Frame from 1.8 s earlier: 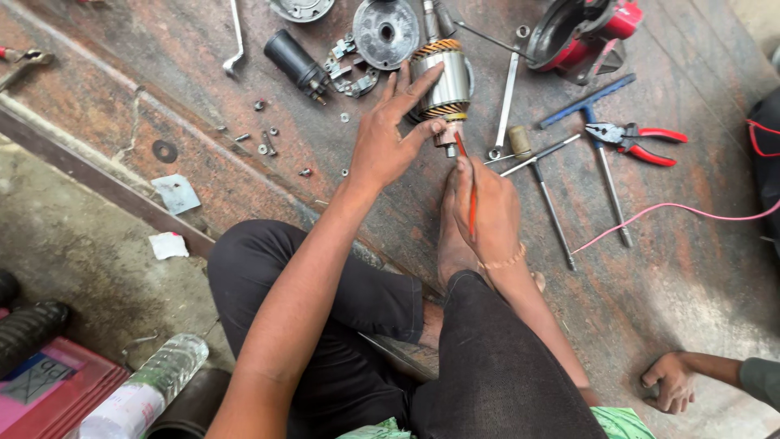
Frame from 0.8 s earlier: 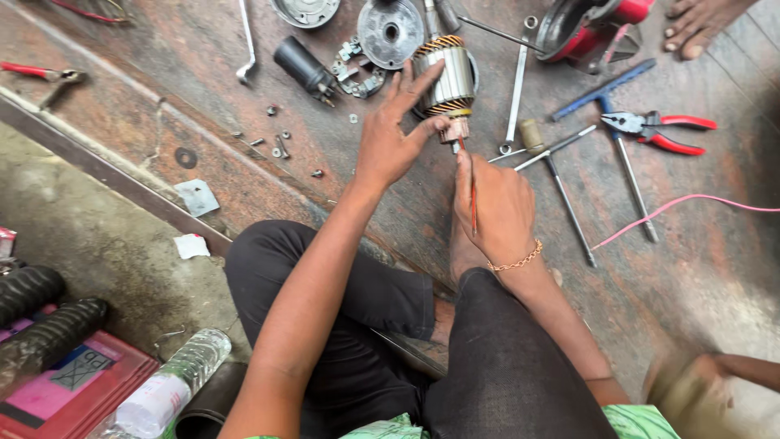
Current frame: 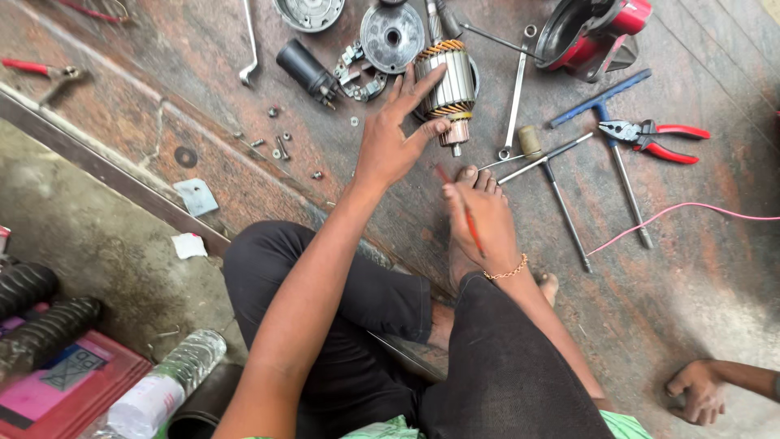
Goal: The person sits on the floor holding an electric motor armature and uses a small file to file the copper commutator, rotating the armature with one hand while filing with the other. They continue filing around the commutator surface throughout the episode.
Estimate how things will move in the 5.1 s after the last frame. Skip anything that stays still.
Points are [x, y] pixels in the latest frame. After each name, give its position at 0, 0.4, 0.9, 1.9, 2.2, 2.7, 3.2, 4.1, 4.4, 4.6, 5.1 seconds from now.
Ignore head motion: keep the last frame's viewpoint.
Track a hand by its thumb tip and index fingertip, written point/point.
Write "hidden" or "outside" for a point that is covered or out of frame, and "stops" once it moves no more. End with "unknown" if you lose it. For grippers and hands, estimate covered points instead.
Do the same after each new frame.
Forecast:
motor armature with copper windings: [447, 80] [454, 91] [455, 93] [445, 47] [439, 33] [435, 12] [434, 12] [440, 7] [441, 15] [443, 21] [440, 27]
thin red file blade: [463, 210] [481, 199] [476, 198] [470, 177] [466, 170] [473, 171] [473, 172] [483, 214] [507, 181] [511, 163] [491, 169]
left hand: [450, 125]/[436, 65] [460, 139]/[445, 78] [460, 140]/[446, 80] [453, 106]/[431, 32] [449, 98]/[429, 16] [444, 84]/outside [447, 85]/outside [450, 85]/outside [453, 90]/[431, 1] [457, 95]/[433, 7] [456, 97]/[432, 11]
right hand: [448, 190]/[452, 190] [469, 177]/[471, 185] [472, 176]/[477, 186] [460, 149]/[466, 160] [457, 137]/[463, 151] [458, 131]/[460, 150] [459, 136]/[462, 146] [450, 156]/[466, 168] [488, 152]/[481, 169] [487, 130]/[482, 145] [474, 143]/[478, 145]

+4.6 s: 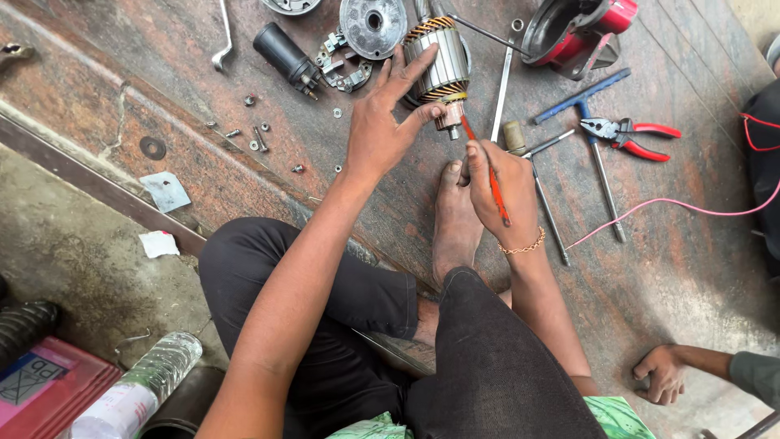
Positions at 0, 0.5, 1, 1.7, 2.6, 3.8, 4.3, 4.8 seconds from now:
thin red file blade: [489, 171] [474, 174] [468, 167] [459, 179] [464, 171] [480, 191] [481, 177] [477, 174]
right hand: [472, 146]/[467, 156] [461, 154]/[463, 155] [458, 143]/[461, 154] [451, 155]/[456, 170] [455, 166]/[448, 145] [471, 172]/[462, 187] [466, 155]/[463, 170] [464, 150]/[467, 159]

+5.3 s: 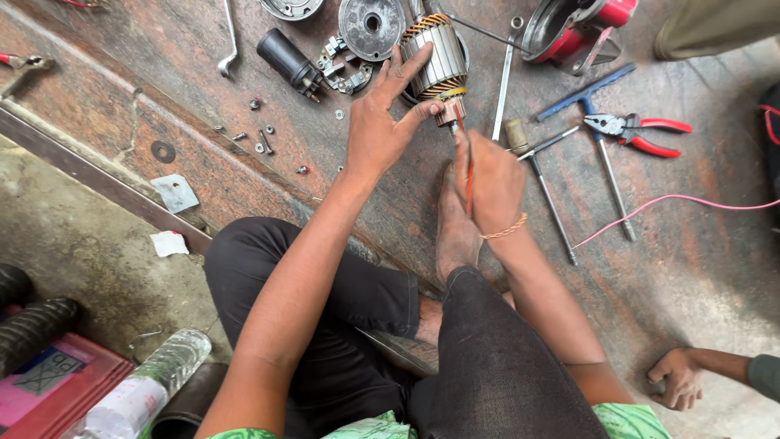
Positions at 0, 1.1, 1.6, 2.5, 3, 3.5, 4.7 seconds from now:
motor armature with copper windings: [436, 59] [429, 52] [437, 57] [439, 61] [439, 77] [440, 82] [441, 88]
thin red file blade: [469, 162] [471, 161] [495, 166] [498, 143] [493, 166] [503, 164] [488, 182]
left hand: [444, 111]/[426, 46] [444, 110]/[424, 40] [445, 113]/[426, 48] [456, 116]/[421, 21] [444, 134]/[414, 41] [447, 138]/[417, 53] [439, 148]/[415, 64]
right hand: [457, 134]/[463, 144] [457, 127]/[461, 141] [474, 143]/[489, 171] [499, 119]/[471, 149] [490, 140]/[461, 165] [507, 140]/[483, 172] [476, 156]/[454, 179]

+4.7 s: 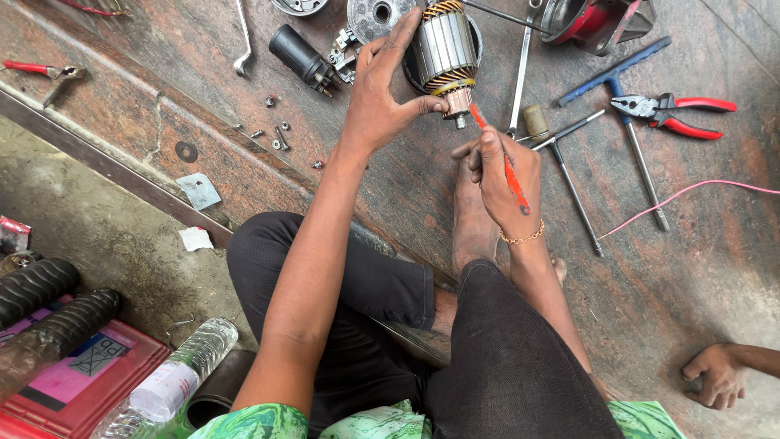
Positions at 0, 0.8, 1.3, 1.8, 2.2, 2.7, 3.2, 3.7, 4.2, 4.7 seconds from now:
motor armature with copper windings: [446, 48] [444, 44] [443, 36] [444, 34] [443, 34] [441, 32] [441, 29] [443, 32] stops
thin red file blade: [503, 159] [476, 160] [477, 145] [478, 143] [483, 151] [487, 135] [485, 134] [482, 140] [489, 148] [502, 141]
left hand: [447, 121]/[414, 20] [445, 119]/[413, 14] [446, 110]/[409, 9] [449, 105]/[406, 3] [447, 103]/[406, 2] [445, 102]/[404, 2] [445, 100]/[402, 2] [448, 101]/[405, 4] stops
right hand: [487, 127]/[464, 156] [467, 132]/[470, 146] [465, 117]/[471, 127] [466, 114]/[472, 125] [472, 122]/[479, 138] [473, 111]/[474, 124] [468, 109]/[475, 124] [467, 115]/[477, 134] [475, 124]/[484, 143] [482, 118]/[486, 130]

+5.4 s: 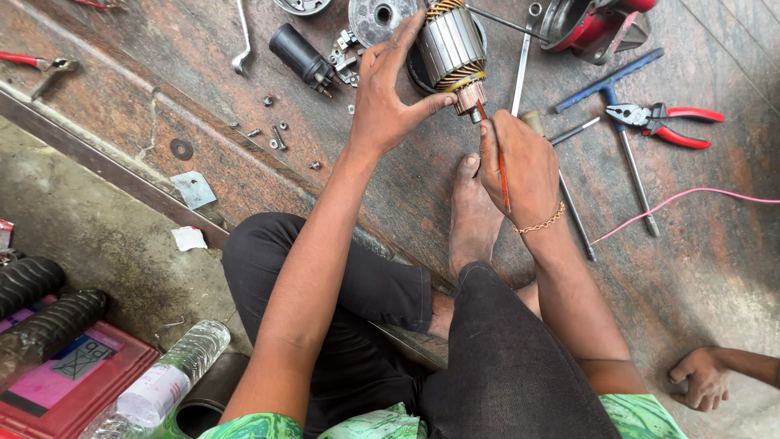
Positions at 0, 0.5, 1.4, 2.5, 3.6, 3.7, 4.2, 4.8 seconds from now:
thin red file blade: [498, 156] [498, 152] [496, 148] [531, 170] [516, 153] [515, 151] [518, 156] [505, 156]
right hand: [485, 129]/[498, 137] [485, 125]/[498, 134] [483, 116]/[494, 128] [522, 141]/[501, 135] [501, 120]/[485, 139] [497, 118]/[483, 139] [499, 124]/[485, 146] [491, 128]/[483, 132]

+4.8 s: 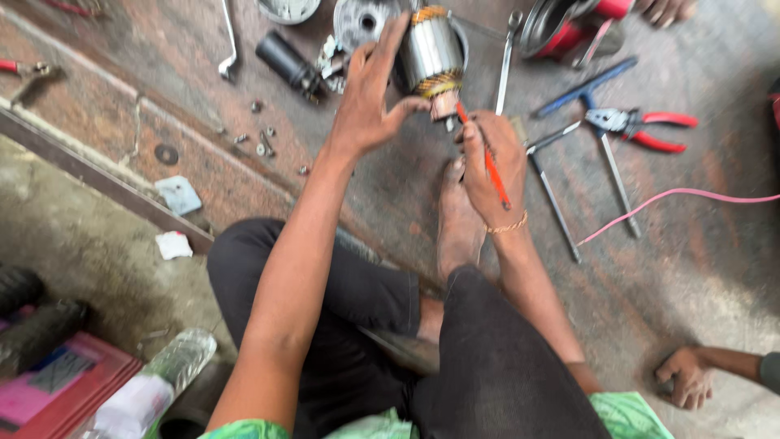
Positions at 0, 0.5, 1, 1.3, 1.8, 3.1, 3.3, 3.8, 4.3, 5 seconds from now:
motor armature with copper windings: [434, 52] [434, 56] [437, 60] [437, 61] [443, 65] stops
thin red file blade: [485, 156] [493, 141] [484, 148] [487, 148] [497, 165] [483, 150] [488, 163] stops
left hand: [435, 115]/[401, 23] [431, 118]/[400, 16] [430, 120]/[407, 18] [425, 119]/[405, 22] [437, 123]/[414, 31] [441, 122]/[409, 36] stops
right hand: [470, 127]/[463, 133] [481, 111]/[456, 125] [471, 118]/[454, 125] [470, 121]/[451, 131] [479, 133]/[466, 148] [467, 128]/[480, 138] [471, 138]/[480, 150] [476, 137]/[471, 148] [471, 132]/[479, 143] [475, 142]/[477, 150]

